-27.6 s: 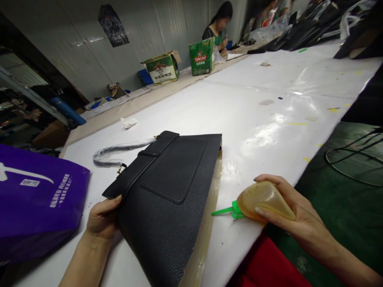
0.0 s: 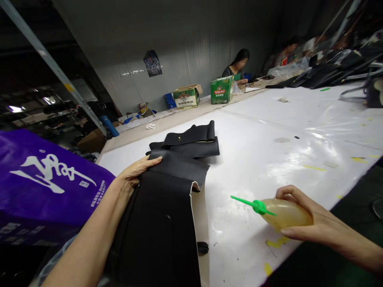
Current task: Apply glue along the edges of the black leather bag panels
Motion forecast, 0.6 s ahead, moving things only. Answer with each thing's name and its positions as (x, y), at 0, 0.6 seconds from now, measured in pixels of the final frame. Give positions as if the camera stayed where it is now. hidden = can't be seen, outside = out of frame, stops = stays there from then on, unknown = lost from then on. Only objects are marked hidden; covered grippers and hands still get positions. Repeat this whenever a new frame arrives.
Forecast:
glue squeeze bottle with green nozzle: (277, 198) (248, 202)

